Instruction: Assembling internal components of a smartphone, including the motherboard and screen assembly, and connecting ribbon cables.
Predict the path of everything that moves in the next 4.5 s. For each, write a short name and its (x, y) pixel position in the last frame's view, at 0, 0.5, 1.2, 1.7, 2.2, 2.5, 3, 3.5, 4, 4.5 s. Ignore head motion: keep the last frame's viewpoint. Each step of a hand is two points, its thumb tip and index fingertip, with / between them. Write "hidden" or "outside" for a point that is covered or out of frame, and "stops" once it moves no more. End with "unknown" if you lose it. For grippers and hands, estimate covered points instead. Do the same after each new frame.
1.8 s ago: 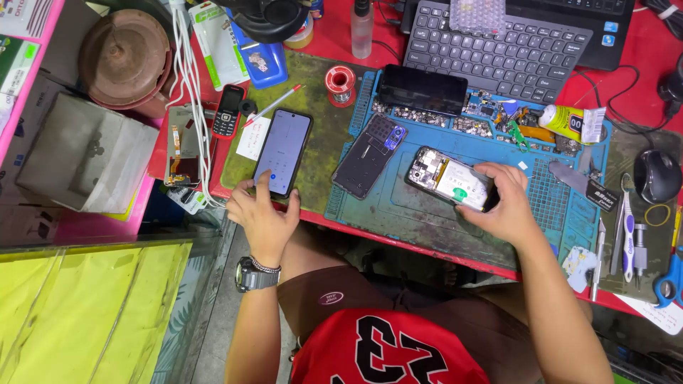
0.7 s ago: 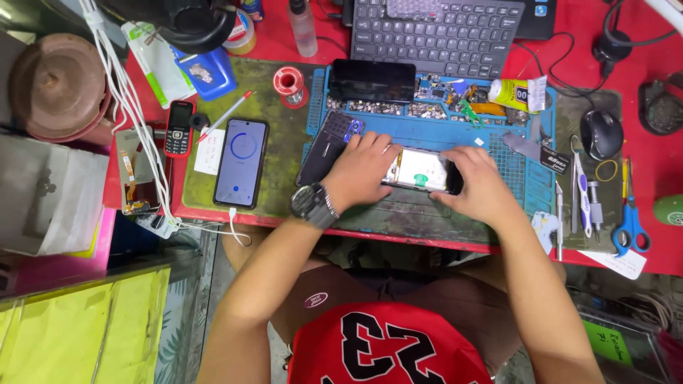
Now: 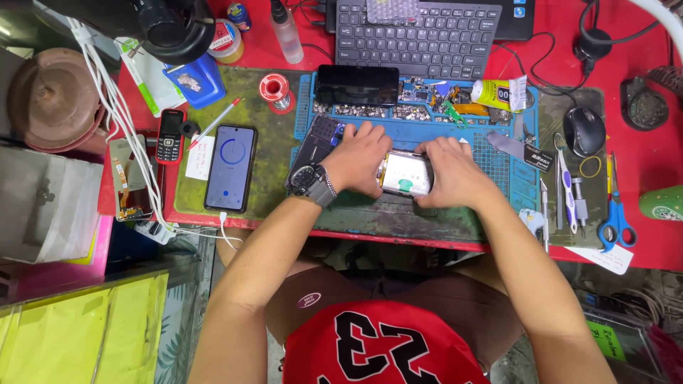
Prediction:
opened phone body with white battery: (401, 174) (450, 162) (478, 175) (459, 181) (401, 184) (398, 186) (396, 186) (392, 190) stops
phone frame with metal plate: hidden (395, 170) (403, 176) (336, 143) (324, 137) stops
bubble wrap sleeve: (393, 11) (393, 11) (393, 11) (393, 11) (393, 11) (393, 11) (393, 11) (393, 11) outside (402, 77)
left hand: (376, 195)/(384, 152) (357, 181)/(366, 124) (398, 197)/(412, 147) (330, 165)/(338, 124) (363, 205)/(366, 172) (368, 206)/(369, 171) (376, 205)/(369, 173) (379, 210)/(374, 178) (379, 207)/(371, 178) (341, 117)/(342, 114)
right hand: (420, 205)/(420, 155) (461, 199)/(477, 152) (477, 212)/(504, 170) (460, 216)/(481, 174) (415, 212)/(418, 167) (420, 210)/(423, 167) (442, 256)/(416, 211) (396, 48)/(389, 51) (400, 4)/(406, 6) (375, 130)/(387, 117)

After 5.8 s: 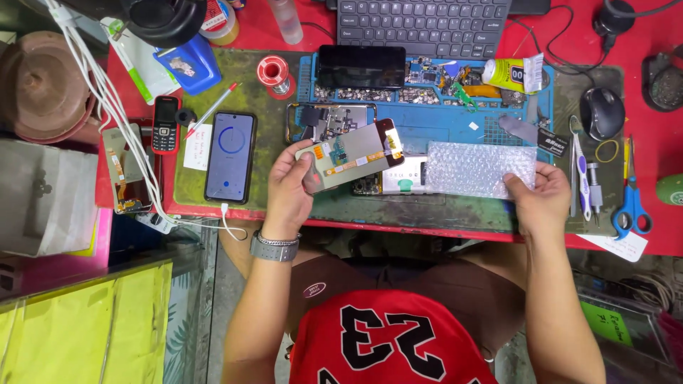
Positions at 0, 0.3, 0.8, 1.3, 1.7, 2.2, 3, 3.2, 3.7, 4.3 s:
replacement screen with ribbon cable: (350, 156) (356, 160) (396, 171) (444, 167) (602, 164) (583, 180) (567, 182) (566, 181) (560, 183) (557, 185)
small blue circuit board: (338, 153) (336, 165) (367, 177) (358, 171) (371, 156) (414, 158) stops
left hand: (307, 155)/(310, 145) (316, 157)/(319, 146) (355, 165)/(354, 151) (355, 162)/(358, 154) (368, 159)/(375, 141) (409, 169)/(421, 148) (412, 169)/(425, 148) (411, 163)/(424, 153) (405, 151)/(416, 154) (396, 139)/(417, 152)
right hand: (508, 173)/(529, 165) (497, 173)/(528, 157) (432, 166)/(427, 163) (485, 170)/(481, 165) (637, 194)/(642, 181) (616, 208)/(628, 208) (601, 209)/(616, 208) (599, 208)/(612, 208) (594, 208)/(605, 208) (592, 208)/(599, 203)

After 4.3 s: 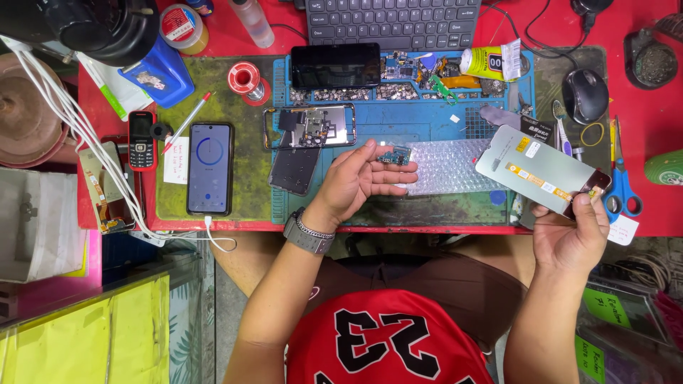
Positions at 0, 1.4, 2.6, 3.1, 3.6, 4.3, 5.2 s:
bubble wrap sleeve: (454, 167) (454, 167) (454, 167) (454, 167) (454, 167) (473, 164) (450, 148)
replacement screen with ribbon cable: (542, 173) (563, 185) (494, 243) (487, 207) (484, 202) (483, 186) (458, 172)
small blue circuit board: (395, 156) (440, 113) stops
left hand: (372, 138)/(396, 150) (440, 110)/(428, 101) (423, 206)/(448, 208) (389, 204)/(397, 196) (405, 196)/(418, 196) (399, 216)/(396, 202) (365, 196)/(367, 192)
right hand: (578, 195)/(586, 189) (599, 212)/(603, 194) (474, 279)/(503, 201) (475, 234)/(469, 173) (469, 232)/(466, 168) (493, 211)/(481, 167) (462, 202)/(456, 152)

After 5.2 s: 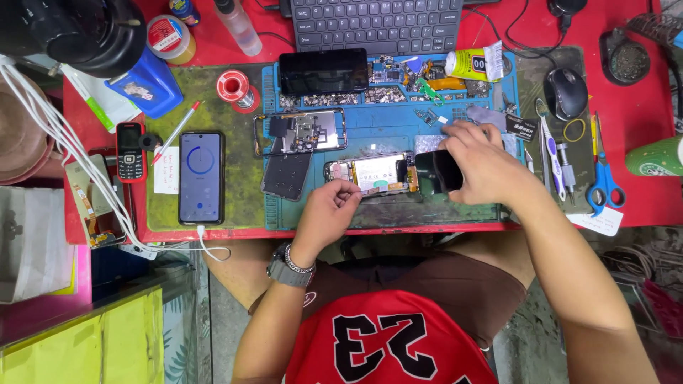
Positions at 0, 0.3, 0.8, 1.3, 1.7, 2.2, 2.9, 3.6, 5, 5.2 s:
bubble wrap sleeve: (440, 147) (426, 151) (410, 174) (415, 177) (411, 180) (412, 180) (424, 169) (424, 185) (406, 187) (406, 187)
replacement screen with ribbon cable: (448, 171) (441, 176) (449, 164) (448, 166) (448, 167) (447, 166) (447, 166) (445, 163) (460, 161) (460, 161)
left hand: (358, 198)/(360, 193) (347, 200)/(349, 196) (356, 186)/(356, 180) (346, 185)/(349, 176) (348, 186)/(352, 176) (348, 188)/(351, 179) (347, 189)/(349, 180) (349, 184)/(351, 175) (364, 207)/(357, 192) (361, 207)/(355, 193)
right hand: (454, 199)/(445, 151) (446, 204)/(434, 154) (452, 197)/(445, 142) (448, 195)/(439, 145) (448, 198)/(437, 148) (449, 193)/(437, 144) (450, 196)/(435, 145) (446, 194)/(435, 143) (367, 186)/(357, 187) (368, 186)/(356, 187)

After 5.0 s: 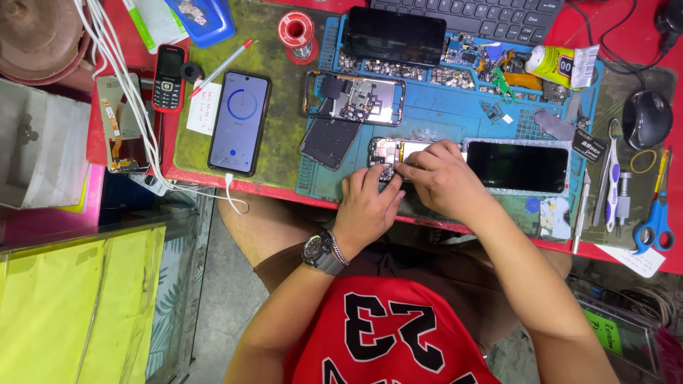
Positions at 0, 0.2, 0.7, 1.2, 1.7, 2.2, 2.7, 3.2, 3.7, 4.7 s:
replacement screen with ribbon cable: (518, 167) (518, 167) (518, 167) (518, 167) (518, 167) (505, 167) (503, 168) (504, 167) (503, 167) (517, 163)
left hand: (402, 192)/(398, 175) (399, 192)/(396, 176) (397, 192)/(394, 177) (393, 193)/(389, 184) (391, 189)/(389, 175) (394, 187)/(394, 168) (390, 183)/(397, 151) (392, 183)/(397, 145) (392, 183)/(388, 158) (388, 183)/(393, 148)
right hand: (411, 171)/(399, 170) (412, 171)/(398, 170) (409, 172)/(401, 170) (402, 178)/(402, 173) (410, 178)/(401, 167) (488, 196)/(487, 136) (490, 198)/(491, 142) (492, 197)/(494, 141) (492, 197)/(493, 141) (389, 255)/(387, 244)

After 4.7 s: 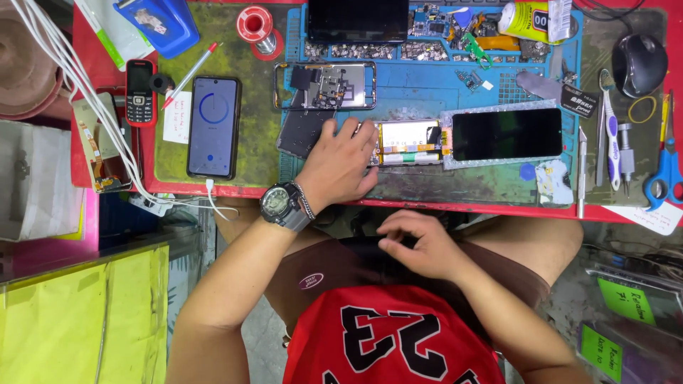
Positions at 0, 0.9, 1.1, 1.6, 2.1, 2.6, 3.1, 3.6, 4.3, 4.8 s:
small grey screwdriver: (626, 156) (630, 152) (658, 133) (469, 197) (421, 177) (427, 178) stops
left hand: (373, 168)/(373, 131) (381, 170)/(377, 130) (378, 174)/(372, 136) (382, 167)/(380, 139) (390, 165)/(395, 146) (403, 163)/(398, 143) stops
right hand: (382, 241)/(378, 231) (625, 157)/(632, 154) (641, 159)/(649, 155) (459, 198)/(465, 190) (416, 181)/(419, 173) (419, 176)/(427, 174) stops

